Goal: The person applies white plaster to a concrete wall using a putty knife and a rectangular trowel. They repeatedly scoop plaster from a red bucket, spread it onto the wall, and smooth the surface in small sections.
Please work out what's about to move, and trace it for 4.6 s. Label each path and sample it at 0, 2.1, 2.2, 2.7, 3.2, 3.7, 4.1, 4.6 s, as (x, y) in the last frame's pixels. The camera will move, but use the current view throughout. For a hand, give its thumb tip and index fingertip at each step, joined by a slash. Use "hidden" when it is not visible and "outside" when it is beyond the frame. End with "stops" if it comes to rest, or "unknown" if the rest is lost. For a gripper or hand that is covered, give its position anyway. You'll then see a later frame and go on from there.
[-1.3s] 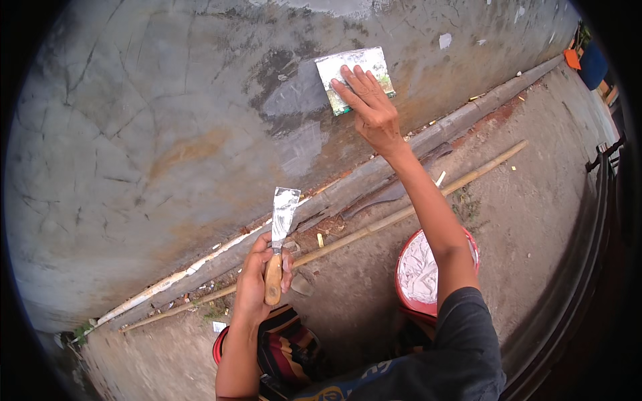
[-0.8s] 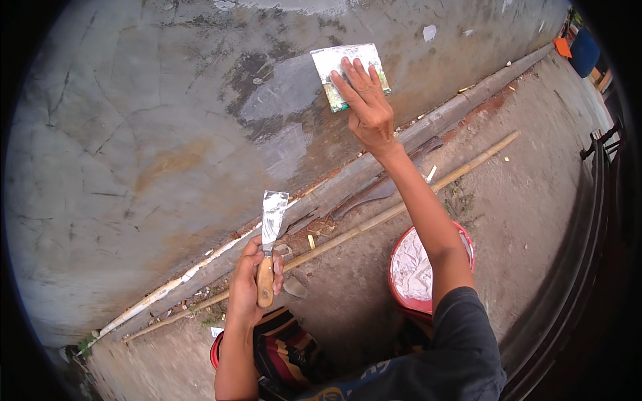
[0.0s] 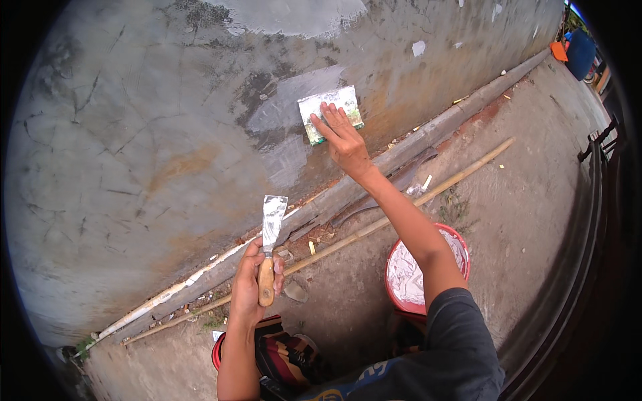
putty knife with wooden handle: (269, 251) (269, 244) (268, 244) (246, 243) (203, 294) (189, 345) (191, 339) (203, 325)
rectangular trowel with green edge: (330, 114) (303, 222) (303, 222) (321, 214) (311, 167) (246, 111) (223, 98) (225, 75)
left hand: (259, 252)/(272, 237) (263, 257)/(265, 235) (263, 257)/(265, 235) (243, 256)/(248, 237) (190, 305)/(201, 278) (180, 356)/(186, 329) (182, 350)/(192, 321) (189, 335)/(203, 307)
right hand: (334, 131)/(311, 115) (308, 212)/(304, 190) (308, 212)/(303, 190) (327, 204)/(315, 183) (329, 164)/(318, 147) (254, 129)/(244, 107) (240, 121)/(206, 101) (248, 104)/(208, 81)

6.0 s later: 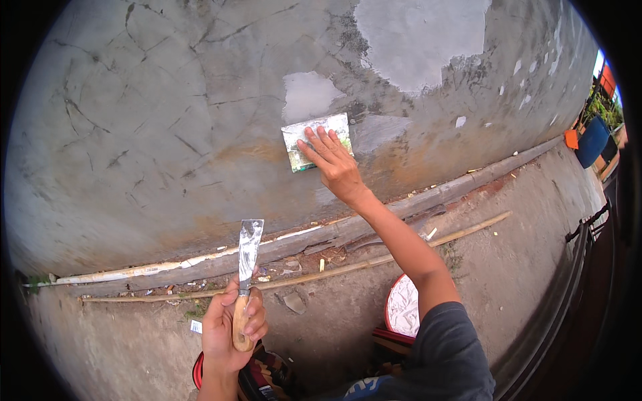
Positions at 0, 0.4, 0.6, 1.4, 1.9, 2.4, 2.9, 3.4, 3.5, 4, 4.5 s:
rectangular trowel with green edge: (318, 142) (372, 77) (338, 103) (331, 111) (322, 141) (328, 65) (325, 38) (341, 6) (340, 28) (327, 46) (327, 93)
right hand: (326, 153)/(300, 139) (366, 108)/(357, 72) (340, 124)/(328, 94) (349, 131)/(331, 97) (334, 154)/(309, 129) (334, 84)/(311, 54) (332, 64)/(311, 23) (361, 37)/(331, 1) (345, 50)/(320, 19) (341, 72)/(310, 35) (347, 121)/(329, 84)

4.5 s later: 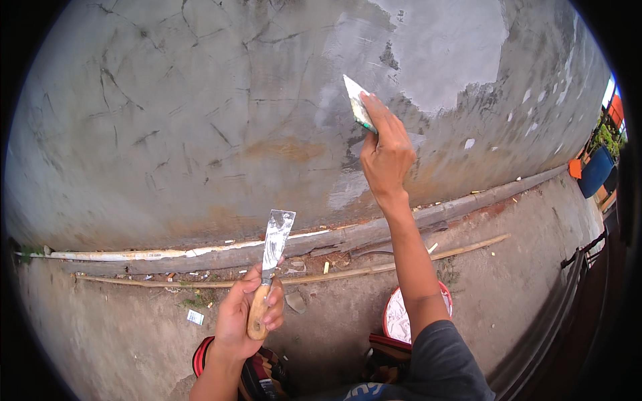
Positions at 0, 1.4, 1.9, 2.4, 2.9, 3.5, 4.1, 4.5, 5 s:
putty knife with wooden handle: (268, 274) (267, 259) (270, 253) (271, 248) (272, 252) (266, 248) stops
rectangular trowel with green edge: (362, 104) (328, 80) (337, 56) (306, 42) (373, 50) (371, 35) (280, 93) (356, 35) (361, 32)
left hand: (254, 279)/(279, 259) (256, 262)/(279, 247) (257, 256)/(278, 240) (261, 251)/(281, 238) (260, 253)/(280, 239) stops
right hand: (376, 132)/(366, 96) (342, 100)/(346, 65) (334, 87)/(342, 46) (311, 72)/(319, 29) (359, 80)/(373, 40) (365, 58)/(370, 31) (289, 114)/(281, 73) (371, 59)/(339, 26) (375, 70)/(347, 31)

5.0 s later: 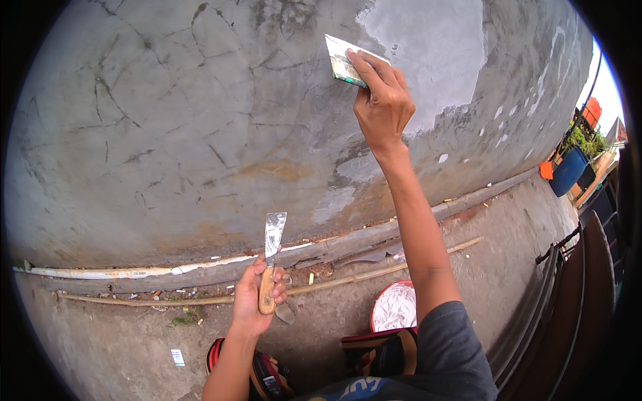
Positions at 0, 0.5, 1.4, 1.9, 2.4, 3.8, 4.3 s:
rectangular trowel with green edge: (356, 63) (390, 90) (290, 100) (340, 74) (354, 76) (343, 41) (324, 81)
right hand: (365, 96)/(345, 63) (375, 110)/(379, 83) (299, 120)/(295, 92) (351, 88)/(317, 79) (360, 88)/(320, 74) (355, 70)/(345, 36) (324, 113)/(310, 82)

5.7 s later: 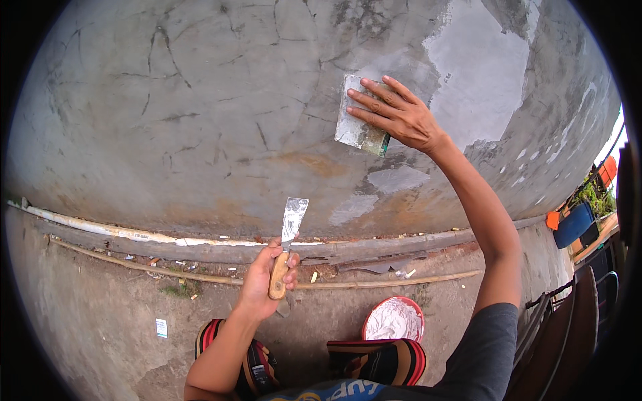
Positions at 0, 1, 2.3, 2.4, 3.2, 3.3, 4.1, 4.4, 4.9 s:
putty knife with wooden handle: (286, 248) (294, 253) (284, 256) (276, 251) (246, 246) stops
rectangular trowel with green edge: (366, 114) (366, 105) (302, 123) (313, 113) (311, 132) (309, 141) (355, 105) (298, 125) (283, 141)
left hand: (278, 248)/(294, 236) (285, 253)/(304, 241) (278, 256)/(296, 241) (269, 253)/(286, 236) (238, 252)/(254, 235) (238, 250)/(254, 232) stops
right hand: (372, 117)/(345, 109) (379, 122)/(359, 91) (323, 141)/(325, 106) (331, 136)/(330, 102) (318, 152)/(316, 113) (314, 164)/(307, 127) (351, 139)/(346, 98) (319, 147)/(308, 106) (289, 159)/(288, 121)

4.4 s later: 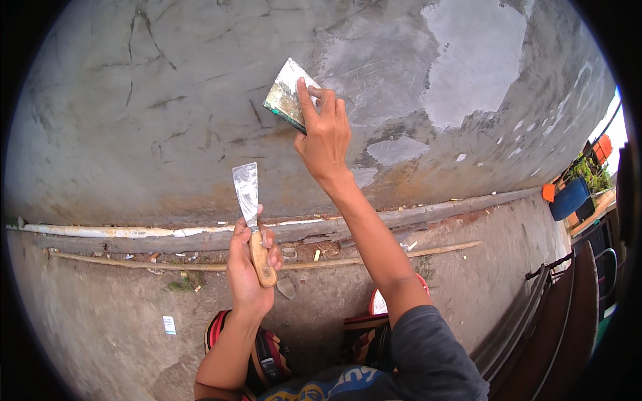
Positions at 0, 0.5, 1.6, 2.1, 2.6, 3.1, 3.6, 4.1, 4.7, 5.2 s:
rectangular trowel with green edge: (295, 96) (278, 113) (287, 73) (284, 124) (323, 97) (338, 83) (327, 62) (336, 58) (336, 53) (321, 72)
left hand: (242, 229)/(258, 208) (241, 230)/(256, 209) (245, 229)/(260, 208) (242, 230)/(257, 209) (241, 232)/(257, 209) (244, 229)/(260, 207) (244, 228)/(259, 208) (248, 229)/(263, 208) (254, 227)/(269, 208) (255, 228)/(269, 208)
right hand: (317, 118)/(306, 75) (286, 133)/(284, 93) (301, 96)/(304, 53) (293, 142)/(277, 107) (339, 116)/(317, 84) (351, 102)/(330, 71) (342, 71)/(311, 52) (355, 73)/(319, 43) (356, 81)/(329, 48) (348, 99)/(330, 59)

